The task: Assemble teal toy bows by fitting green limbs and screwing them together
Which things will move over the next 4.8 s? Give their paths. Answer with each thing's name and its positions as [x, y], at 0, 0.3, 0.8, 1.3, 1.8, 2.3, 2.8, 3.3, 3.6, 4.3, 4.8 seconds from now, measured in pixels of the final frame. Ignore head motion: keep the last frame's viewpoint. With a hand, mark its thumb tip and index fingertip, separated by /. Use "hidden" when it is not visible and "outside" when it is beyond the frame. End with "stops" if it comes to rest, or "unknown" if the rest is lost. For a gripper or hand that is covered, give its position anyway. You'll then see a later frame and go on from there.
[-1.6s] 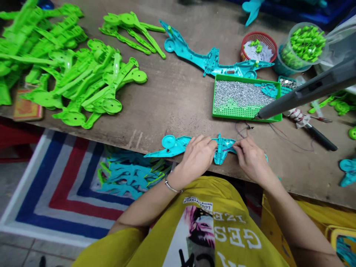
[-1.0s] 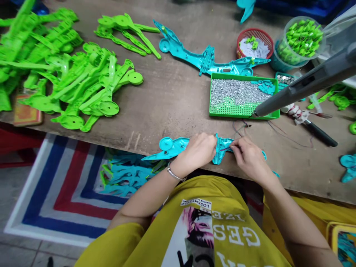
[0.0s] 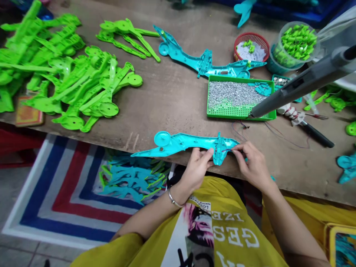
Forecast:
teal toy bow body half: [220, 147] [220, 148] [219, 148] [218, 146] [217, 146] [218, 147] [217, 147] [217, 148] [217, 147] [221, 148] [227, 151]
thin red and black wire: [233, 149] [232, 150] [228, 150] [224, 148] [223, 145] [227, 141] [222, 137] [222, 138] [220, 136] [217, 145] [224, 149]
left hand: [216, 148]/[208, 149] [217, 149]/[210, 149] [215, 148]/[211, 148] [215, 157]/[214, 151] [209, 146]/[210, 149] [202, 141]/[204, 144] [198, 147]/[200, 147] [196, 149]/[199, 148] [185, 146]/[189, 143] [153, 137]/[155, 135] [151, 136]/[150, 141]
right hand: [235, 151]/[233, 153] [235, 151]/[232, 153] [230, 152]/[227, 153] [225, 149]/[223, 151] [226, 150]/[223, 148] [233, 147]/[229, 144] [225, 147]/[221, 138] [224, 149]/[221, 140] [236, 144]/[228, 133] [242, 135]/[241, 134] [238, 153]/[238, 154]

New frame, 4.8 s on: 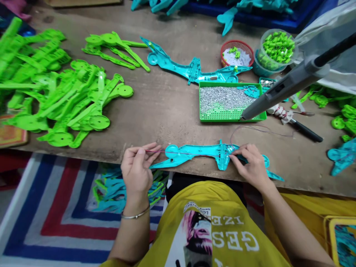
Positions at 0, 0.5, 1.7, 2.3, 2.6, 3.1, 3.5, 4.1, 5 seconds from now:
teal toy bow body half: [222, 154] [231, 152] [220, 159] [235, 152] [235, 150] [239, 150] [244, 152] stops
green bow limb with round hub: hidden hidden hidden [86, 102] [140, 119] [173, 135] [180, 138] [180, 138] [181, 141]
thin red and black wire: [220, 153] [225, 149] [210, 151] [216, 138] [211, 140] [219, 139] [223, 138] [223, 138] [211, 145]
left hand: [145, 146]/[145, 151] [157, 151]/[159, 150] [170, 153]/[171, 144] [107, 104]/[104, 102] [147, 122]/[143, 114] [182, 133]/[174, 133] [189, 137]/[179, 136] [188, 137]/[177, 134] [200, 157]/[199, 147]
right hand: [234, 155]/[234, 156] [247, 149]/[247, 147] [170, 161]/[168, 152] [215, 141]/[212, 138] [211, 141]/[208, 140] [220, 141]/[216, 139] [224, 141]/[220, 139] [225, 141]/[220, 139] [215, 146]/[208, 142]

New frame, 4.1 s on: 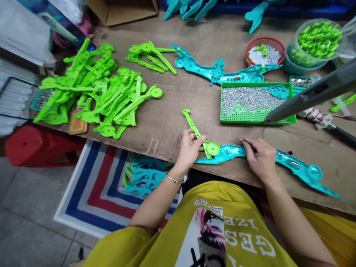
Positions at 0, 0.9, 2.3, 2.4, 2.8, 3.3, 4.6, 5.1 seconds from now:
green bow limb with round hub: [200, 136] [201, 139] [204, 144] stops
thin red and black wire: [243, 139] [231, 146] [213, 140] [212, 140] [208, 141] [208, 142] [209, 148] [213, 149]
left hand: [208, 136]/[197, 133] [220, 156]/[219, 146] [201, 151]/[196, 142] [200, 150]/[195, 141] [201, 147]/[195, 137] [208, 148]/[199, 140] [210, 149]/[200, 140] [211, 149]/[197, 135]
right hand: [245, 142]/[240, 140] [235, 147]/[228, 143] [210, 143]/[213, 146] [209, 143]/[212, 146] [207, 143]/[208, 146] [207, 145]/[208, 147] [214, 157]/[209, 154] [218, 153]/[217, 155]

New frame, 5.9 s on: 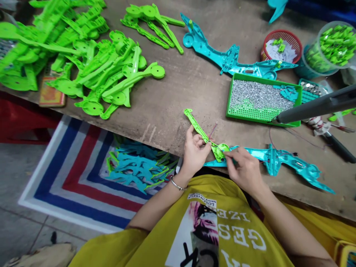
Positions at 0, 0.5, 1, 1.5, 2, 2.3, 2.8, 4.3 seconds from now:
teal toy bow body half: [272, 159] [275, 161] [275, 161] [277, 159] [277, 158] [276, 157] [276, 158] [281, 159]
thin red and black wire: [221, 151] [229, 150] [232, 149] [238, 151] [239, 151] [239, 150] [249, 153] [255, 151]
left hand: [212, 143]/[198, 125] [226, 164]/[227, 142] [228, 165]/[230, 148] [227, 164]/[235, 152] [226, 163]/[236, 151] [225, 164]/[236, 152] [226, 163]/[235, 151] [229, 162]/[236, 151]
right hand: [228, 157]/[222, 154] [229, 151]/[227, 153] [235, 149]/[234, 152] [245, 155]/[237, 153] [246, 153]/[239, 154] [245, 152]/[239, 154] [258, 154]/[250, 154] [260, 154]/[253, 154]

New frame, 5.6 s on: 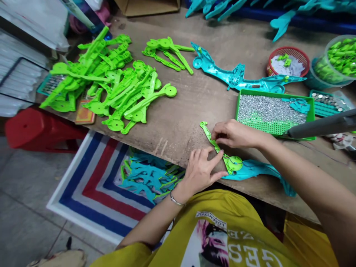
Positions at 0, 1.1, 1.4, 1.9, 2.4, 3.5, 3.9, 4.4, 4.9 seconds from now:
teal toy bow body half: [270, 171] [272, 171] [270, 170] [265, 170] [265, 170] [263, 171] [262, 171] [278, 169] [279, 169]
thin red and black wire: [234, 162] [243, 165] [244, 165] stops
right hand: [218, 141]/[214, 143] [212, 135]/[206, 138] [212, 136]/[205, 138] [213, 134]/[204, 130] [212, 133]/[204, 129] [212, 133]/[204, 128] [211, 132]/[215, 123] [213, 134]/[209, 128] [213, 137]/[209, 131]

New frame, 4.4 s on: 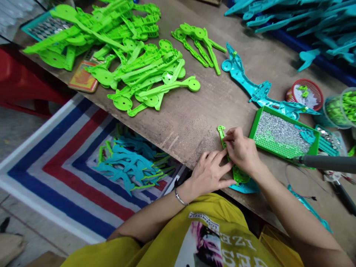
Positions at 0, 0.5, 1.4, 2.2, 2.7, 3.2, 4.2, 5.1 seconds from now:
teal toy bow body half: [278, 188] [279, 188] [287, 197] stops
translucent white limb cover: hidden hidden hidden hidden hidden [286, 219] [226, 158] [229, 162]
thin red and black wire: [240, 175] [241, 176] [232, 172] stops
left hand: [236, 183]/[233, 163] [236, 183]/[233, 163] [229, 141]/[232, 134] [291, 105]/[298, 98] [231, 131]/[228, 119] [273, 233]/[283, 215] [235, 166]/[215, 136] [230, 163]/[227, 143]
right hand: [229, 142]/[227, 135] [229, 144]/[226, 138] [251, 159]/[245, 150] [327, 185]/[317, 180] unknown

